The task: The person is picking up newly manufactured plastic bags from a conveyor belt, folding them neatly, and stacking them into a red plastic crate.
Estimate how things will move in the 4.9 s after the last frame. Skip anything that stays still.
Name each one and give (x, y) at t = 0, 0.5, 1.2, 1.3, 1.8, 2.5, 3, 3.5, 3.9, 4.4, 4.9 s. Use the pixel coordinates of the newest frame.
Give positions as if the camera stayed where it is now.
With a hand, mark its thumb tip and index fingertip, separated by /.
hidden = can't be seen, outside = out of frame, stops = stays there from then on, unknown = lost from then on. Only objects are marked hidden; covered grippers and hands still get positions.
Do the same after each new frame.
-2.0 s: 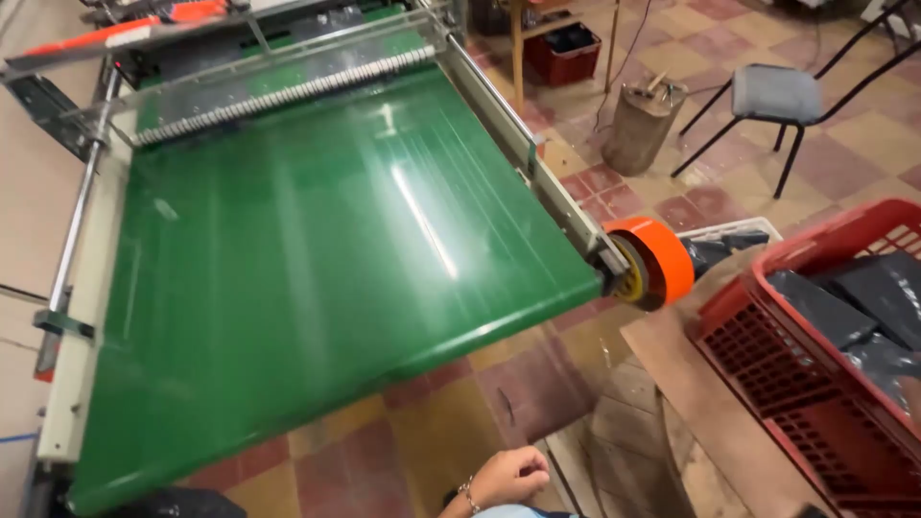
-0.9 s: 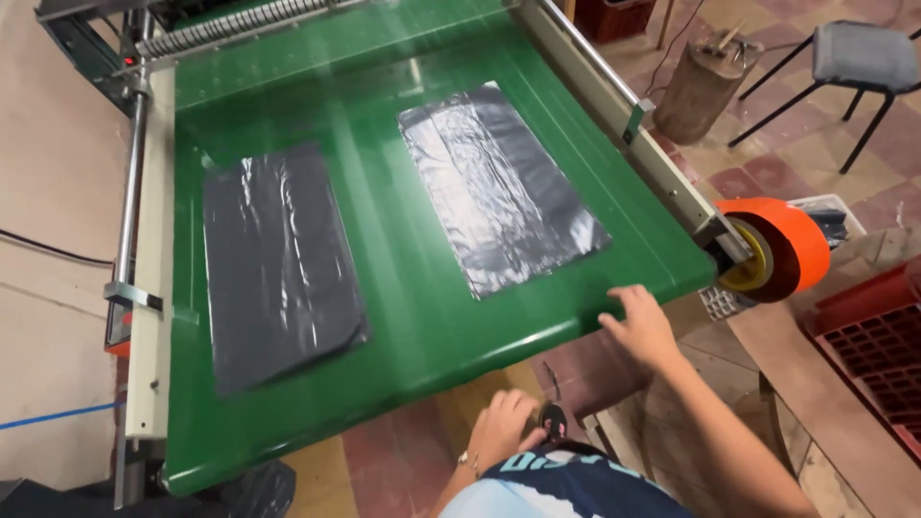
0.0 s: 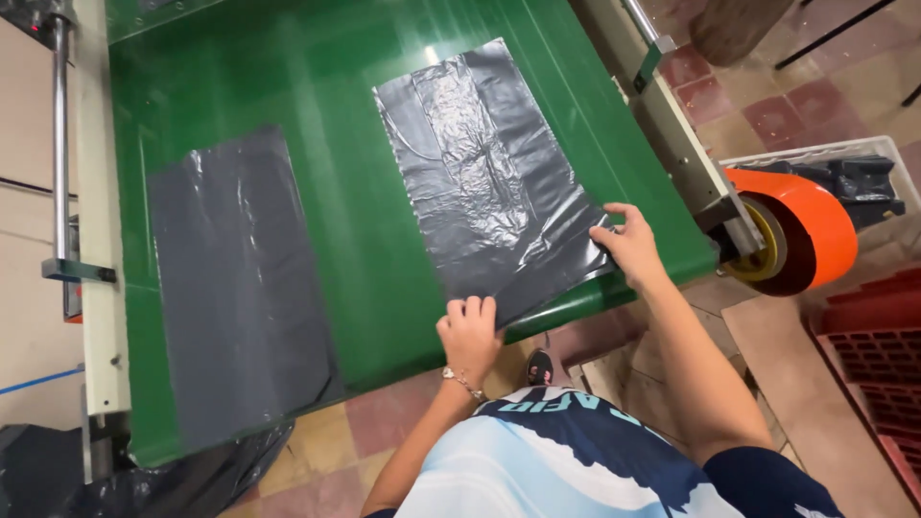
black plastic bag: (486, 187) (507, 199) (491, 186) (494, 180) (490, 173) (493, 205) (501, 208) (500, 207) (532, 216) (543, 217) (550, 217)
left hand: (503, 331)/(489, 306) (467, 343)/(475, 329) (412, 164)/(402, 161) (416, 159)/(405, 156) (476, 169)/(474, 169) (405, 225)/(414, 221) (508, 217)/(491, 187) (466, 260)/(463, 257) (525, 244)/(517, 254) (509, 218)/(492, 229) (422, 324)/(379, 298)
right hand: (597, 232)/(611, 209) (656, 314)/(617, 285) (541, 133)/(554, 131) (544, 125)/(553, 114) (519, 122)/(530, 109) (561, 204)/(553, 203) (476, 234)/(474, 185) (503, 227)/(496, 184) (539, 286)/(509, 271) (573, 232)/(573, 233) (496, 299)/(489, 278)

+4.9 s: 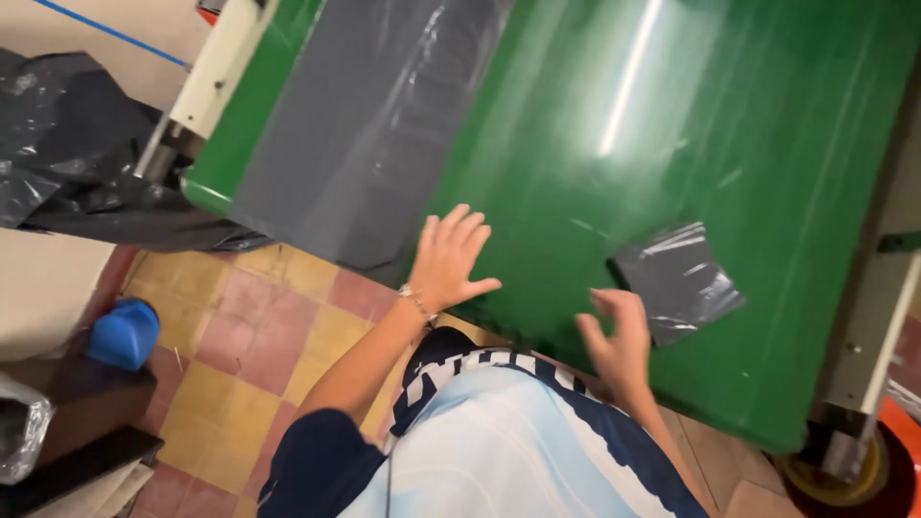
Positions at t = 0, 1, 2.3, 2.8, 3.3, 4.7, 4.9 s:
black plastic bag: (374, 108) (377, 99) (425, 45) (428, 37) (426, 33) (418, 73) (411, 75)
left hand: (505, 283)/(487, 228) (368, 150)/(372, 154) (326, 64)/(299, 58) (333, 70)/(323, 71) (324, 64)/(318, 62) outside/(347, 1) (336, 48)/(321, 0)
right hand: (583, 318)/(596, 297) (360, 231)/(366, 227) (486, 30)/(522, 29) (442, 99)/(488, 95) (444, 123)/(464, 93) (444, 94)/(432, 82) (439, 100)/(427, 94)

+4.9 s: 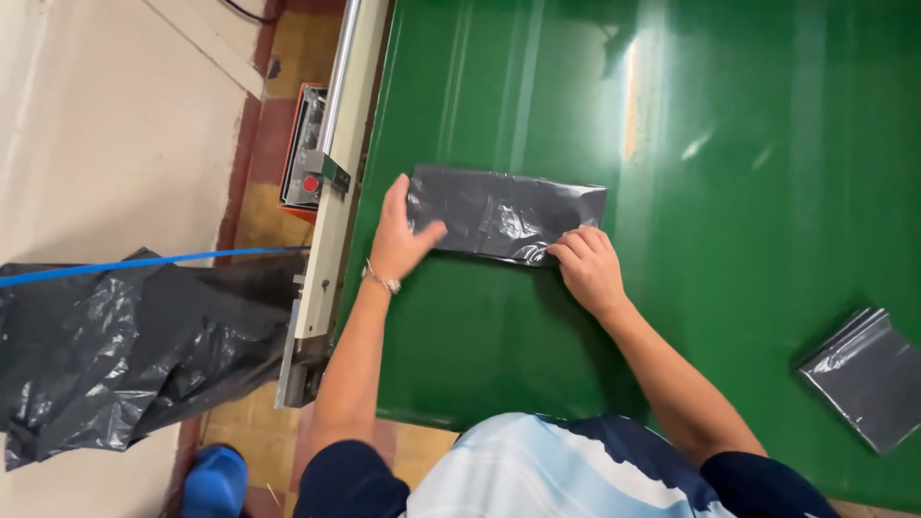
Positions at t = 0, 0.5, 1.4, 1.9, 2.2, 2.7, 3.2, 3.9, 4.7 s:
black plastic bag: (866, 378) (866, 378) (866, 378) (850, 373) (832, 373) (892, 433) outside outside outside
black plastic bag: (504, 216) (520, 240) (631, 284) (875, 371) (857, 371) (919, 439) outside outside outside
left hand: (441, 225)/(414, 183) (487, 295)/(478, 294) (615, 282)/(599, 271) (856, 338)/(827, 328) (850, 337)/(819, 315) (909, 420)/(920, 402) outside outside outside
right hand: (562, 250)/(549, 249) (496, 307)/(486, 275) (637, 297)/(664, 282) (909, 388)/outside (893, 382)/outside outside outside outside outside

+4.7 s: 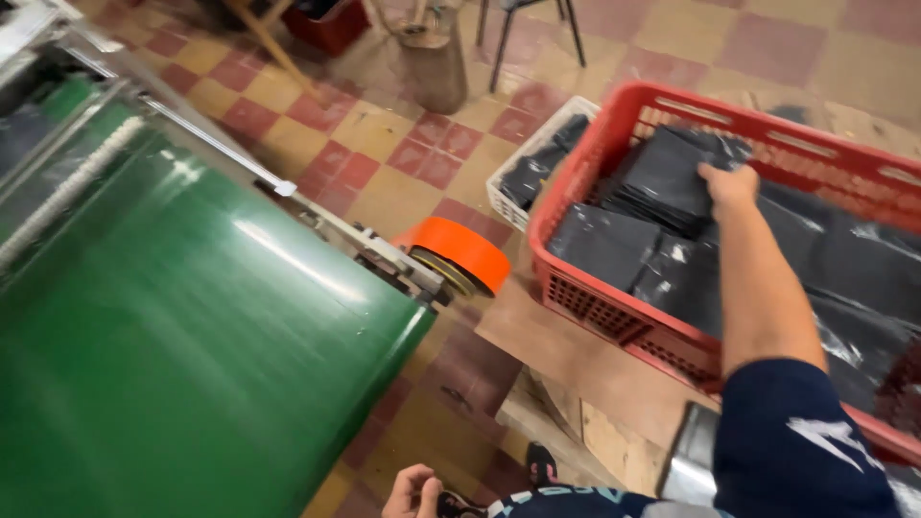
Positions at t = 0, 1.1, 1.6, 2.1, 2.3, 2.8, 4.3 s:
black plastic bag: outside outside outside (113, 424) (114, 418) (109, 410) (165, 363)
left hand: (432, 479)/(432, 473) outside/(320, 515) outside outside/(257, 484) (295, 517)/(264, 482) (260, 484)/(246, 481) (171, 370)/(150, 367)
right hand: (698, 164)/(718, 164) (501, 209)/(500, 191) (332, 374)/(330, 350) (342, 373)/(353, 340) (341, 374)/(356, 340) (284, 357)/(295, 320) (242, 298)/(234, 269)

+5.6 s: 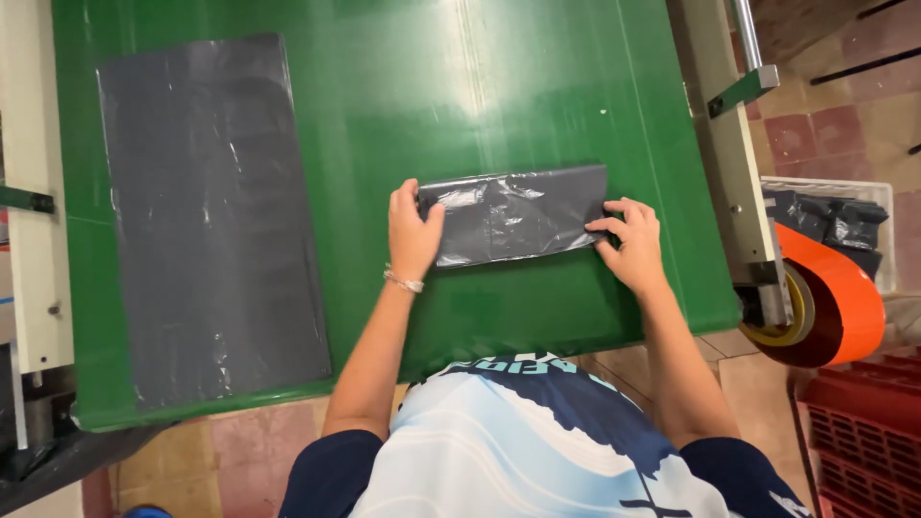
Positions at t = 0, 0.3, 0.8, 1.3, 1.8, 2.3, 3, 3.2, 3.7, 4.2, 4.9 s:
black plastic bag: (515, 216) (524, 204) (525, 208) (527, 239) (560, 237) (543, 245) stops
black plastic bag: (213, 219) (213, 219) (213, 219) (213, 219) (213, 219) (213, 219) (218, 223) (223, 230) (226, 236) (236, 243) (238, 247)
left hand: (440, 209)/(417, 182) (477, 207)/(456, 169) (497, 237)/(478, 182) (515, 285)/(507, 281) (529, 220)/(509, 223) (398, 302)/(362, 281) (315, 396)/(292, 349) (282, 378)/(273, 372) (243, 371)/(241, 357) (268, 382)/(246, 355) (261, 364)/(259, 352)
right hand: (595, 239)/(590, 229) (538, 240)/(540, 223) (555, 210)/(579, 166) (500, 293)/(496, 277) (582, 253)/(582, 252) (506, 314)/(506, 295) (318, 396)/(288, 345) (315, 385)/(290, 340) (280, 359)/(272, 334) (304, 327)/(297, 304) (317, 360)/(316, 330)

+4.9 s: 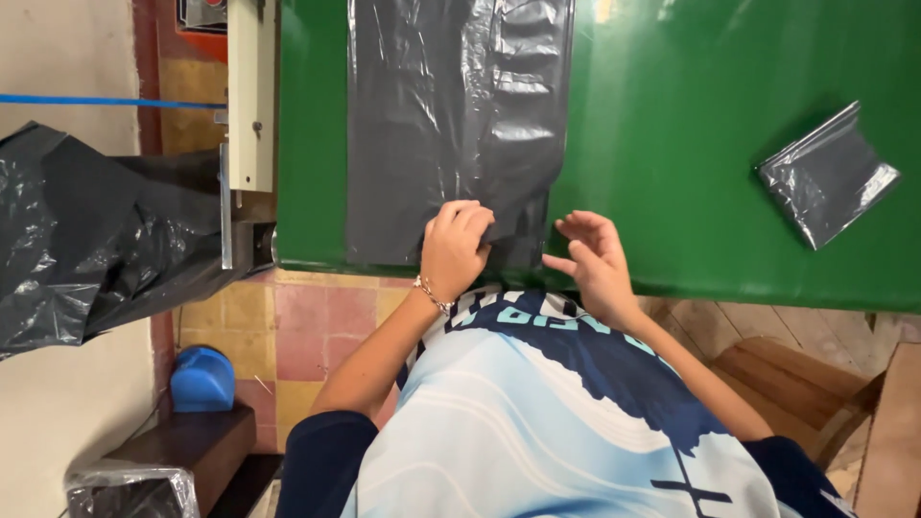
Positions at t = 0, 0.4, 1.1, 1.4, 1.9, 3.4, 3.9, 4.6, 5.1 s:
black plastic bag: (827, 174) (827, 174) (827, 174) (827, 174) (827, 174) (827, 174) (827, 174) (814, 175) (785, 179)
black plastic bag: (458, 101) (456, 103) (453, 1) outside outside (533, 1) (558, 28) (881, 174) (846, 177)
left hand: (487, 237)/(491, 223) (498, 239)/(499, 232) outside/(384, 10) outside outside outside/(475, 27) (529, 4)/outside (826, 130)/(808, 112) (799, 143)/(786, 106)
right hand: (570, 245)/(573, 213) (552, 242)/(559, 198) (563, 13)/outside outside outside (515, 92)/(505, 84) (551, 63)/(553, 57) (871, 181)/outside (849, 188)/(899, 169)

